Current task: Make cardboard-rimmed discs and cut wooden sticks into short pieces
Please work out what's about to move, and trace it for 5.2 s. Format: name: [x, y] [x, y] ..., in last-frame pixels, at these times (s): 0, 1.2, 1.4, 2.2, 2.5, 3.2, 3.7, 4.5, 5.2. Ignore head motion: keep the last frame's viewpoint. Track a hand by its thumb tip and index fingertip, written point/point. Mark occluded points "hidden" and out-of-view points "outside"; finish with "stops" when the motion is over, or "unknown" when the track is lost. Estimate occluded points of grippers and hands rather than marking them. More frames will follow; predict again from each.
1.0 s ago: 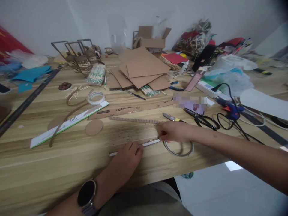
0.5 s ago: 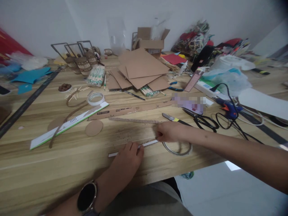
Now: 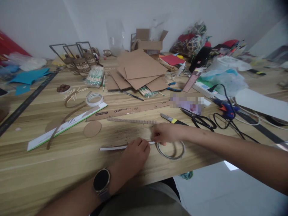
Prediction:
narrow cardboard strip with white tape: [126, 146] [128, 147] [127, 147] [123, 165] [126, 170] [126, 169] [126, 176] [108, 194] [103, 199]
thin roll of white tape: [171, 148] [181, 148] [181, 146] hidden hidden hidden hidden hidden hidden
left hand: [145, 151]/[148, 148] [143, 150]/[153, 144] [145, 145]/[151, 141] [153, 131]/[150, 140] [149, 129]/[148, 136] [152, 136]/[149, 148] [148, 133]/[148, 146] [147, 138]/[146, 148] [149, 137]/[148, 145]
right hand: [156, 140]/[160, 147] [165, 140]/[166, 143] [165, 139]/[166, 141] [155, 132]/[157, 132] [153, 134]/[153, 134] [157, 131]/[158, 132] [153, 138]/[155, 141] stops

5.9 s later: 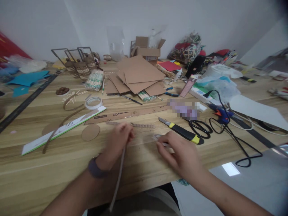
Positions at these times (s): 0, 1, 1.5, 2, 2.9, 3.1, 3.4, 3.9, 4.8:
narrow cardboard strip with white tape: [121, 167] [115, 175] [98, 164] [130, 134] [123, 124] [111, 124] [109, 123] [106, 120] [85, 141]
thin roll of white tape: [162, 141] [152, 153] [157, 118] [148, 117] stops
black-handled scissors: [196, 125] [196, 125] [196, 125] [196, 125] [196, 125] [193, 122] [193, 122] [203, 120] [135, 150]
left hand: [132, 128]/[133, 133] [146, 140]/[143, 151] [126, 120]/[130, 125] [131, 135]/[137, 127] [140, 134]/[140, 132] [134, 131]/[133, 129] [135, 127]/[130, 126] [129, 123]/[121, 119] [125, 128]/[113, 125]
right hand: [160, 141]/[159, 146] [158, 151]/[152, 145] [150, 127]/[148, 121] [135, 132]/[135, 135] [157, 134]/[152, 140] [195, 122]/[191, 119] [198, 128]/[192, 123] [197, 126]/[196, 112] [130, 150]/[124, 137]

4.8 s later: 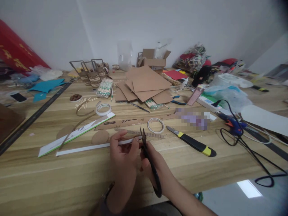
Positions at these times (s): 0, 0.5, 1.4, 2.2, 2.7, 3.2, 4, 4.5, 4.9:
narrow cardboard strip with white tape: [100, 146] [105, 146] [111, 118] [110, 118] [110, 117] [113, 118] [120, 120] [118, 118] [112, 118]
black-handled scissors: [149, 159] [151, 158] [149, 142] [147, 149] [146, 149] [147, 149] [147, 149] [145, 147] [145, 148]
left hand: [136, 136]/[124, 133] [139, 137]/[128, 133] [132, 132]/[128, 125] [132, 135]/[127, 125] [132, 136]/[127, 124] [132, 135]/[127, 124] [135, 137]/[123, 120] [129, 131]/[131, 133] [134, 132]/[133, 135]
right hand: [144, 159]/[135, 145] [142, 158]/[138, 153] [136, 146]/[139, 131] [133, 160]/[136, 145] [132, 159]/[135, 146] [133, 159]/[138, 149] [134, 158]/[138, 147] [133, 154]/[140, 143] [135, 156]/[140, 143]

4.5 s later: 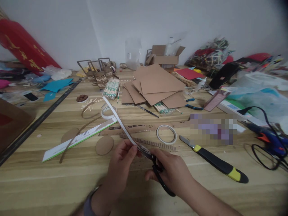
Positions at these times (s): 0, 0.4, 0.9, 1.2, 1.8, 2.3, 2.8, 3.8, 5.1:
narrow cardboard strip with white tape: [124, 128] [116, 127] [115, 127] [114, 128] [112, 128] [111, 128] [110, 129] [147, 181] [135, 181]
black-handled scissors: [155, 166] [154, 166] [154, 165] [154, 165] [155, 167] [154, 166] [154, 167] [161, 165] [180, 147]
left hand: [137, 145]/[138, 146] [143, 148]/[140, 149] [143, 147]/[140, 149] [144, 147]/[140, 148] [144, 148]/[140, 152] [143, 147]/[140, 150] [142, 147]/[138, 150] [129, 141]/[132, 141] [150, 166]/[141, 170]
right hand: [140, 171]/[148, 157] [142, 172]/[148, 157] [146, 168]/[149, 157] [149, 169]/[147, 154] [143, 172]/[149, 160] [146, 172]/[149, 156] [143, 173]/[148, 158] [150, 167]/[144, 164] [160, 146]/[167, 136]

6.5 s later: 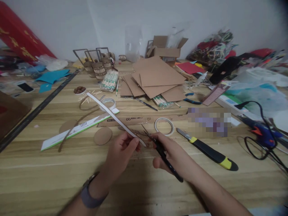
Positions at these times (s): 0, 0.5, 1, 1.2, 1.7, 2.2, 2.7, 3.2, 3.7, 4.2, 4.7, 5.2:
narrow cardboard strip with white tape: [117, 119] [114, 120] [105, 122] [107, 121] [116, 117] [115, 120] [117, 123] [117, 122] [124, 124] [122, 126] [122, 127] [125, 129]
black-handled scissors: [162, 154] [154, 157] stops
left hand: [139, 138]/[139, 142] [141, 137]/[139, 141] [142, 139]/[140, 142] [142, 139]/[140, 142] [140, 136]/[138, 139] [139, 136]/[138, 140] [141, 136]/[139, 141] [143, 140]/[142, 143] [138, 134]/[136, 136] [139, 134]/[136, 141] [140, 136]/[138, 142] [143, 138]/[139, 144]
right hand: [144, 161]/[149, 141] [139, 171]/[146, 150] [139, 166]/[147, 152] [139, 164]/[149, 153] [139, 162]/[148, 153] [138, 162]/[148, 151] [138, 165]/[149, 155] [139, 163]/[147, 151] [138, 163]/[146, 153] stops

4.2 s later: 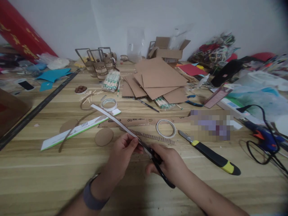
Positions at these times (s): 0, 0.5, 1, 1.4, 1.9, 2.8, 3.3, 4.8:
narrow cardboard strip with white tape: [124, 127] [124, 128] [128, 130] [132, 132] [136, 137] [136, 137] [138, 139] [143, 145]

